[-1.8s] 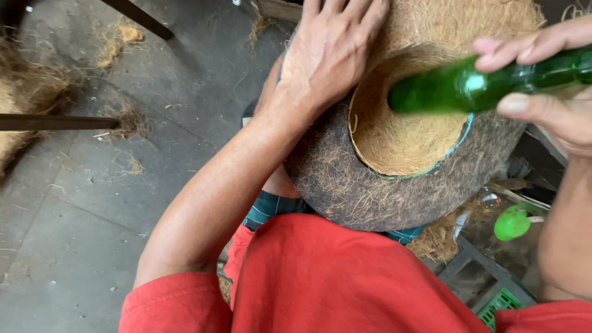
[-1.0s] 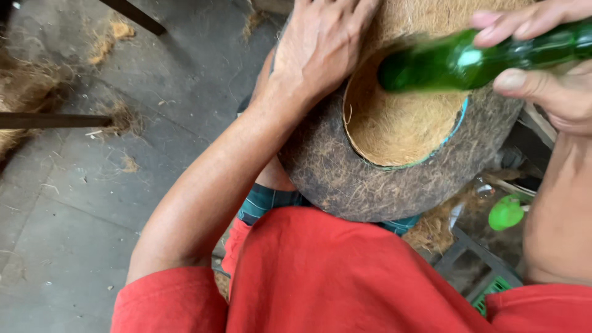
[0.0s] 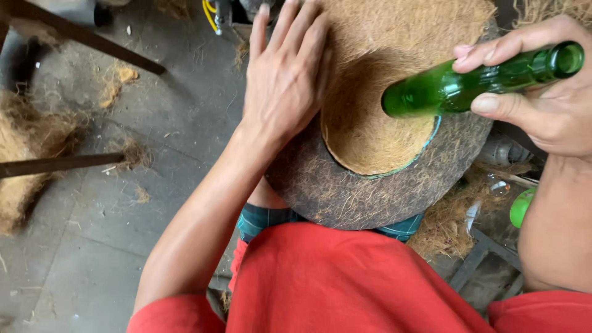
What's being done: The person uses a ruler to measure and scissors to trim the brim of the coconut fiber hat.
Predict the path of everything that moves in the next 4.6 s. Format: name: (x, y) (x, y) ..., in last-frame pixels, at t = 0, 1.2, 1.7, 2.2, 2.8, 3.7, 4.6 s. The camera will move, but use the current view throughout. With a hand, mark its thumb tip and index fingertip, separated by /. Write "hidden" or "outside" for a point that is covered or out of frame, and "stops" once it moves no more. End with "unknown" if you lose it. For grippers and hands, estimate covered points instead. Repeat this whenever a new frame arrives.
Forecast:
green glass bottle: (472, 83) hidden (414, 59) (393, 69) (468, 67) (470, 84) (455, 59)
coconut fiber hat: (388, 83) (383, 97) (381, 97) (382, 100) (381, 91) (387, 73) (383, 70)
round dark hat mold: (377, 153) (373, 153) (374, 152) (370, 154) (372, 151) (373, 152) (364, 154)
left hand: (328, 46)/(327, 9) (316, 70)/(319, 21) (314, 72)/(319, 23) (320, 72)/(319, 23) (316, 71)/(319, 21) stops

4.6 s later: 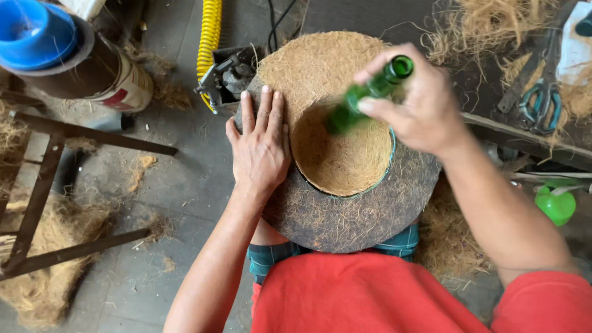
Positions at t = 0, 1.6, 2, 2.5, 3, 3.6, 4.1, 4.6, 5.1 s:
green glass bottle: (367, 96) hidden (374, 115) (341, 136) (338, 133) (341, 122) (349, 126) (353, 132) (317, 144)
coconut fiber hat: (335, 113) (341, 129) (338, 135) (330, 133) (330, 132) (329, 120) (328, 113) (330, 122) (331, 134)
round dark hat mold: (340, 180) (348, 179) (347, 182) (345, 181) (347, 180) (344, 180) (344, 178) (351, 180) (356, 179)
left hand: (284, 124)/(278, 93) (288, 126)/(277, 94) (285, 130)/(277, 99) (290, 126)/(278, 99) (288, 126)/(278, 96) (281, 125)/(274, 94) (270, 124)/(266, 93) (276, 126)/(264, 97) (279, 127)/(266, 101)

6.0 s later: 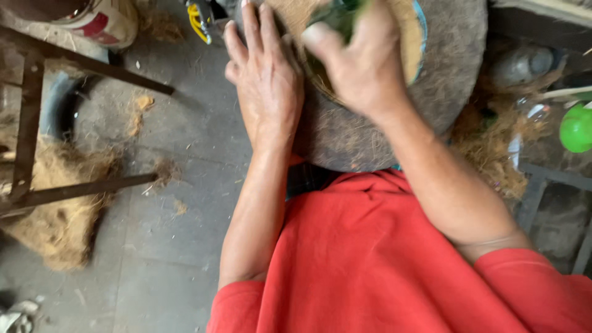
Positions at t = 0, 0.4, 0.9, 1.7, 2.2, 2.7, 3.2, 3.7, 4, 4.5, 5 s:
green glass bottle: (333, 23) (347, 19) (377, 91) outside outside outside outside stops
coconut fiber hat: (347, 39) (339, 39) (344, 26) (343, 0) (343, 4) outside (347, 0) outside outside (344, 5) outside
round dark hat mold: (375, 97) (362, 95) (356, 92) (356, 82) (362, 80) (367, 76) (362, 78) stops
left hand: (286, 39)/(261, 8) (278, 39)/(252, 10) (270, 40)/(248, 7) outside outside outside outside outside outside outside outside
right hand: (319, 26)/(343, 8) (317, 33)/(332, 6) (366, 103)/(380, 69) outside outside unknown

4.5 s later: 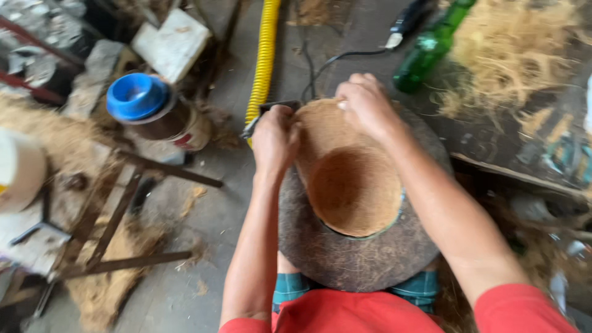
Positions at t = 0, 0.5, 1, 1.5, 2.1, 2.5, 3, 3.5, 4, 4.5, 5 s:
steel ruler: (548, 125) (548, 125) (548, 125) (548, 125) (561, 104) (574, 111) outside (437, 45) (378, 46) (390, 39) (373, 51)
coconut fiber hat: (350, 168) (356, 172) (359, 170) (385, 170) (385, 175) (389, 175) (374, 180) (364, 203) (359, 198) (361, 189) (356, 186)
left hand: (297, 125)/(291, 114) (352, 134)/(349, 108) (362, 130)/(352, 113) (377, 120)/(378, 108) (388, 113)/(388, 110) (389, 121)/(389, 119) (367, 128)/(376, 121) (360, 146)/(366, 140) (356, 146)/(363, 136) (344, 137)/(349, 106) (335, 137)/(342, 134)
right hand: (349, 107)/(343, 104) (357, 114)/(350, 116) (379, 116)/(370, 114) (498, 131)/(510, 114) (512, 145)/(528, 131) (528, 157)/(557, 135) (530, 193)/(539, 178) (420, 76)/(421, 67) (374, 88)/(388, 87) (377, 94)/(369, 87) (365, 83)/(375, 78)

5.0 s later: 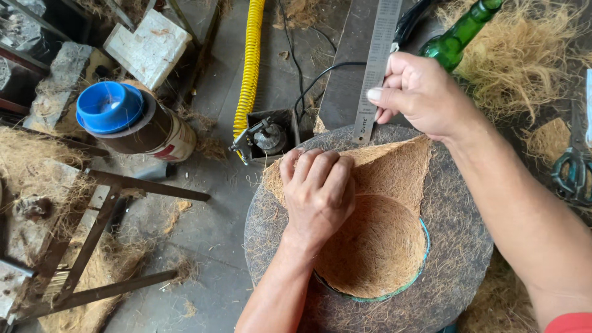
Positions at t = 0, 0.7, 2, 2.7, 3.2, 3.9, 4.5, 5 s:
steel ruler: (377, 65) (438, 67) (308, 83) (323, 79) (278, 107) (264, 119) (287, 118) (235, 138)
coconut fiber hat: (365, 220) (365, 223) (364, 225) (353, 228) (345, 230) (347, 232) (348, 236) (340, 235)
left hand: (340, 164)/(348, 161) (335, 167)/(329, 131) (328, 179)/(318, 188) (292, 183)/(292, 187) (292, 197)/(297, 188) (290, 209)/(293, 210) (288, 217)/(289, 209) (281, 221)/(284, 209)
right hand: (369, 100)/(380, 95) (379, 133)/(378, 131) (318, 122)/(330, 122) (326, 129)/(343, 130) (300, 165)/(297, 164) (283, 146)/(293, 140) (295, 148)/(314, 145) (271, 175)/(272, 177)

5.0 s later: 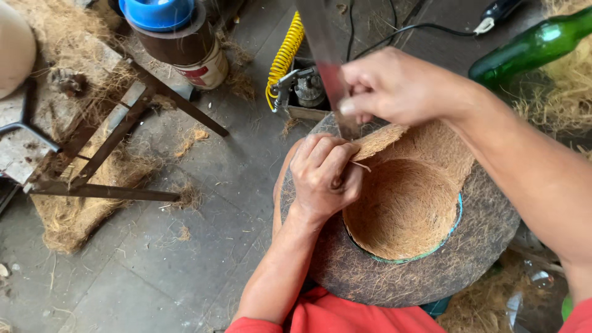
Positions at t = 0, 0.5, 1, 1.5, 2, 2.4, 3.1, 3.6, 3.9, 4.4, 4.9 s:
steel ruler: (326, 60) (357, 62) (308, 47) (408, 31) (412, 48) (486, 57) (465, 40) (517, 61) (489, 61) outside (525, 79)
coconut fiber hat: (407, 187) (407, 187) (405, 192) (411, 175) (416, 183) (422, 187) (423, 188) (424, 188) (429, 188) (416, 192) (430, 196)
left hand: (345, 160)/(356, 148) (343, 166)/(347, 164) (341, 163)/(349, 163) (368, 139)/(365, 125) (380, 141)/(369, 138) (397, 134)/(394, 137) (403, 137)/(405, 122) (428, 138)/(428, 136) (432, 141)/(436, 133) (445, 128)/(443, 129) (456, 144)/(460, 133)
right hand: (346, 112)/(346, 114) (354, 92)/(363, 88) (342, 124)/(335, 131) (402, 36)/(405, 35) (410, 101)/(407, 100) (454, 90)/(446, 93) (454, 82)/(463, 95) (516, 69)/(535, 84) (484, 79)/(491, 90) (495, 128)/(488, 131) (528, 83)/(527, 87)

